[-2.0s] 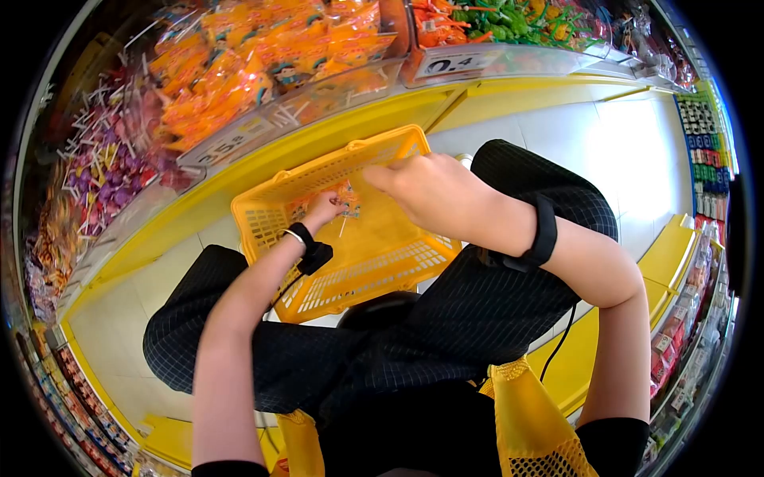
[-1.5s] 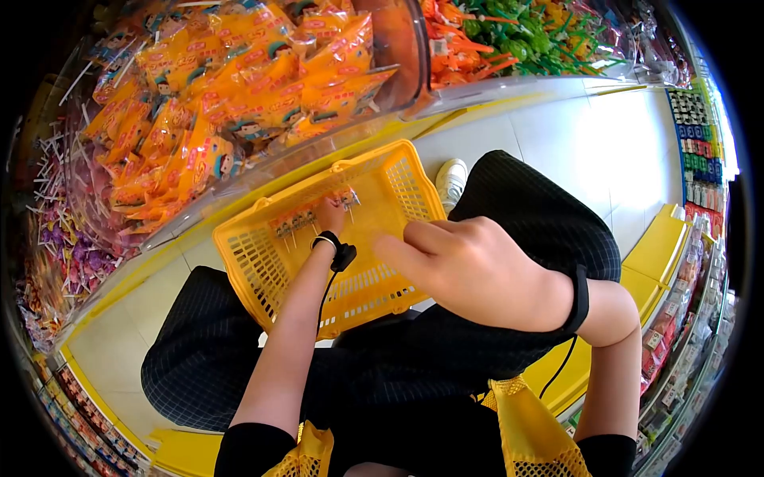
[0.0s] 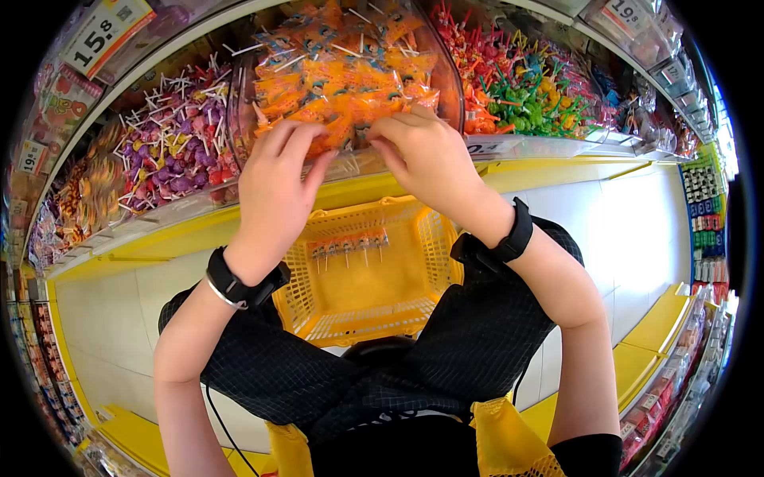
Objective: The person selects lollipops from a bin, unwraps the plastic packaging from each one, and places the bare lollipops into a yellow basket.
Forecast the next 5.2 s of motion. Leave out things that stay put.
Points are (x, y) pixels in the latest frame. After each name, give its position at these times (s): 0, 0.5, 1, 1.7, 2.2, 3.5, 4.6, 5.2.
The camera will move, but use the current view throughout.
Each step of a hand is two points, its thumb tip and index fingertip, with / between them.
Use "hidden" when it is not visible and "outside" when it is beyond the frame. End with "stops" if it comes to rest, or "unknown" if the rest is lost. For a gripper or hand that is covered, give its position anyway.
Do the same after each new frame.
orange-wrapped cartoon lollipop: (334, 135) (358, 148) (346, 195) (326, 203) (330, 212) (335, 213) (406, 241) (391, 238)
left hand: (323, 146)/(317, 134) (325, 151)/(319, 142) (318, 188)/(312, 188) (306, 200)/(295, 195) (289, 166)/(297, 167) (333, 208)/(321, 201) (390, 249)/(382, 243) (386, 235)/(384, 228)
right hand: (382, 139)/(380, 132) (363, 156)/(373, 110) (356, 201)/(367, 197) (352, 219)/(349, 205) (345, 214)/(350, 207) (356, 221)/(362, 202) (428, 216)/(427, 209) (478, 175)/(473, 163)

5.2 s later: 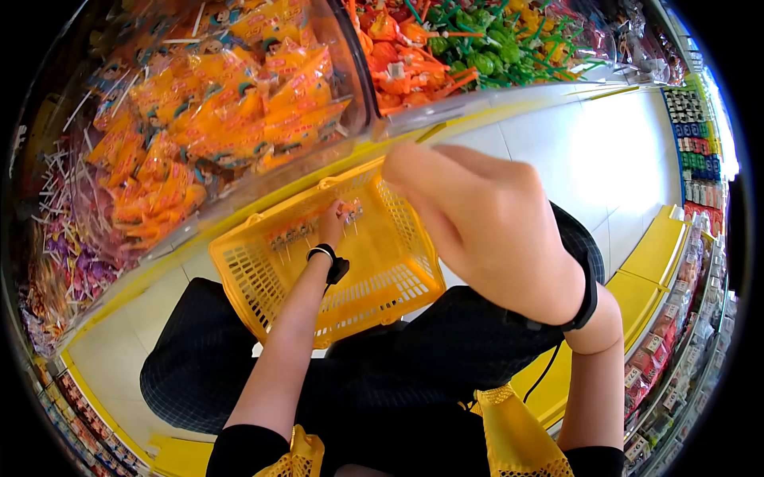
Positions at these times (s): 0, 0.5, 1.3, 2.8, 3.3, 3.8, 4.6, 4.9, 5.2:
orange-wrapped cartoon lollipop: hidden hidden (306, 108) (224, 311) (219, 304) (225, 286) (285, 271) (362, 284) (350, 212)
left hand: (344, 208)/(340, 200) (363, 239)/(357, 215) (304, 321)/(313, 301) (175, 325)/(182, 320) (191, 325)/(180, 308) (215, 316)/(206, 321) (280, 282)/(264, 281) (354, 280)/(346, 280) (348, 208)/(343, 211)
right hand: (424, 195)/(410, 181) (394, 197)/(387, 186) (312, 133)/(288, 90) (202, 327)/(209, 303) (229, 322)/(219, 321) (263, 309)/(231, 311) (334, 285)/(303, 282) (430, 204)/(420, 196) (471, 197)/(457, 187)

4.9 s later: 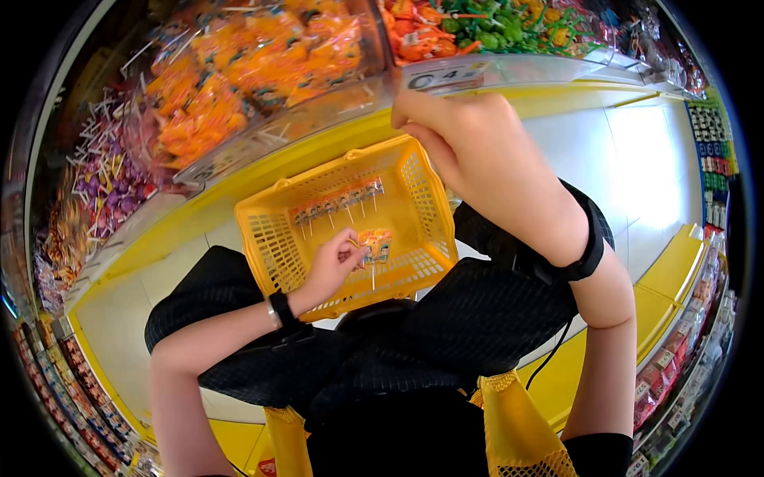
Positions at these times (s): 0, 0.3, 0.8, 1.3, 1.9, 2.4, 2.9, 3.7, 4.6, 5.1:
orange-wrapped cartoon lollipop: (375, 247) (372, 191) (383, 185) stops
orange-wrapped cartoon lollipop: hidden hidden hidden hidden hidden hidden hidden (137, 160) (112, 205) (139, 222)
left hand: (367, 243)/(360, 242) (370, 187)/(366, 189) (386, 200)/(380, 186) (386, 215)/(388, 192) (377, 229)/(387, 211) (165, 162)/(159, 147) (152, 154)/(146, 146) (159, 156)/(138, 134) (127, 208)/(109, 177) (173, 199)/(162, 168)
right hand: (420, 126)/(412, 119) (455, 120)/(441, 110) (462, 122)/(443, 104) (448, 125)/(440, 110) (336, 127)/(329, 121) (239, 127)/(231, 120) (222, 115)/(214, 106) (200, 124)/(205, 103) (191, 131)/(184, 110) (212, 174)/(210, 165)

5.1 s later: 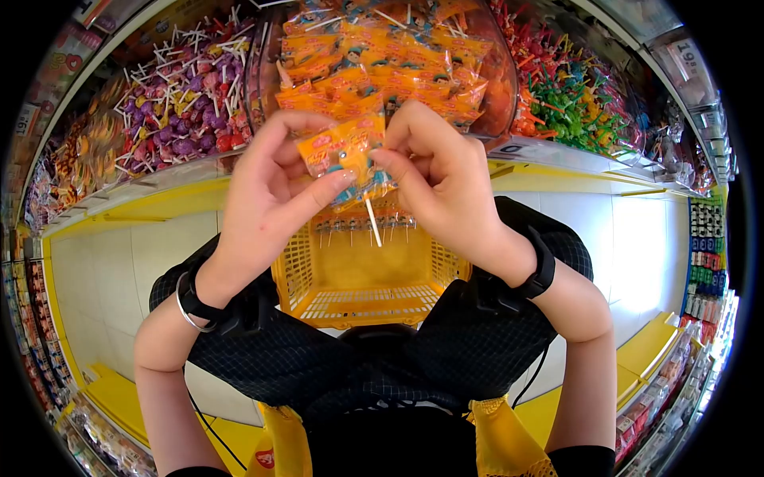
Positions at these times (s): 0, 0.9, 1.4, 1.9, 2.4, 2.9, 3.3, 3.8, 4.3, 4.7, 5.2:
orange-wrapped cartoon lollipop: (352, 161) (412, 241) (409, 224) (425, 213) (418, 219) stops
left hand: (343, 158)/(336, 123) (392, 236)/(388, 229) (401, 221)/(401, 212) (416, 223)/(412, 213) (410, 251)/(420, 230) (359, 246)/(350, 222) (338, 240)/(325, 220) (343, 253)/(325, 231) (343, 255)/(327, 233) (348, 247)/(348, 234) (343, 218)/(362, 200)
right hand: (380, 155)/(392, 147) (512, 219)/(517, 208) (578, 192)/(591, 197) (571, 190)/(588, 198) (561, 179)/(572, 184) (533, 172)/(541, 177) (496, 168)/(507, 174) (451, 154)/(457, 159) unknown

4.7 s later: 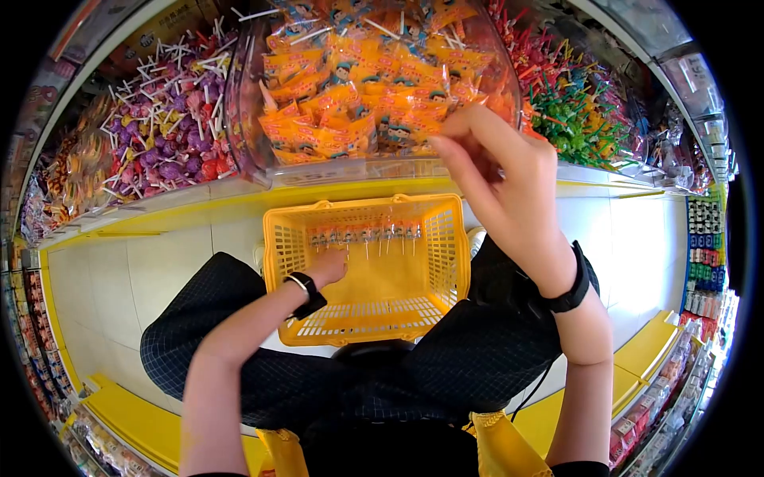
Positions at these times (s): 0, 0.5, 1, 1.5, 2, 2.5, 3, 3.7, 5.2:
orange-wrapped cartoon lollipop: hidden (340, 138) (319, 199) (335, 215) (327, 239) (322, 269) (319, 266) (323, 264) (316, 270)
left hand: (343, 263)/(344, 249) (335, 253)/(355, 233) (276, 198)/(285, 161) (323, 212)/(297, 218) (323, 240)/(301, 230) (314, 274)/(307, 272) (312, 262)/(312, 266) (329, 280)/(323, 273) (283, 149)/(280, 140)
right hand: (444, 143)/(457, 140) (349, 150)/(350, 129) (352, 171)/(362, 166) (347, 218)/(370, 203) (342, 232)/(363, 228) (353, 262)/(362, 253) (413, 278)/(399, 266) (421, 278)/(406, 263) (430, 196)/(435, 192)

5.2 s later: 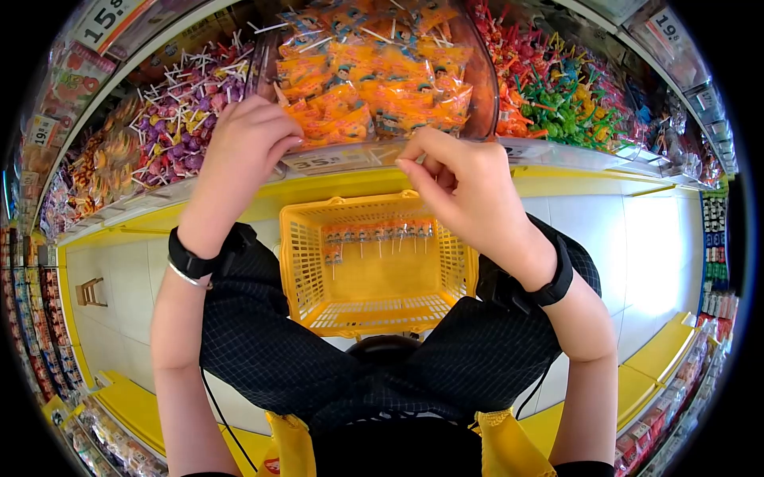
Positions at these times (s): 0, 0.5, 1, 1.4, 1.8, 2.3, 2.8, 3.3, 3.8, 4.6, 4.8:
orange-wrapped cartoon lollipop: (298, 134) (329, 221) (336, 209) (337, 217) (349, 243) (335, 258) (341, 256) (341, 257) (339, 256) (325, 249) (325, 249)
left hand: (295, 135)/(292, 128) (307, 208)/(304, 201) (322, 218)/(325, 215) (332, 216)/(328, 218) (347, 245)/(338, 238) (328, 255)/(325, 250) (335, 251)/(328, 249) (343, 257)/(332, 245) (385, 251)/(390, 242) (323, 137)/(325, 120) (318, 132)/(306, 114)
right hand: (413, 165)/(418, 162) (342, 220)/(349, 195) (360, 202)/(360, 194) (367, 229)/(358, 224) (375, 258)/(360, 248) (376, 243)/(370, 231) (405, 232)/(395, 217) (410, 225)/(398, 214) (393, 180)/(397, 178) (383, 131)/(368, 106) (378, 123)/(368, 103)

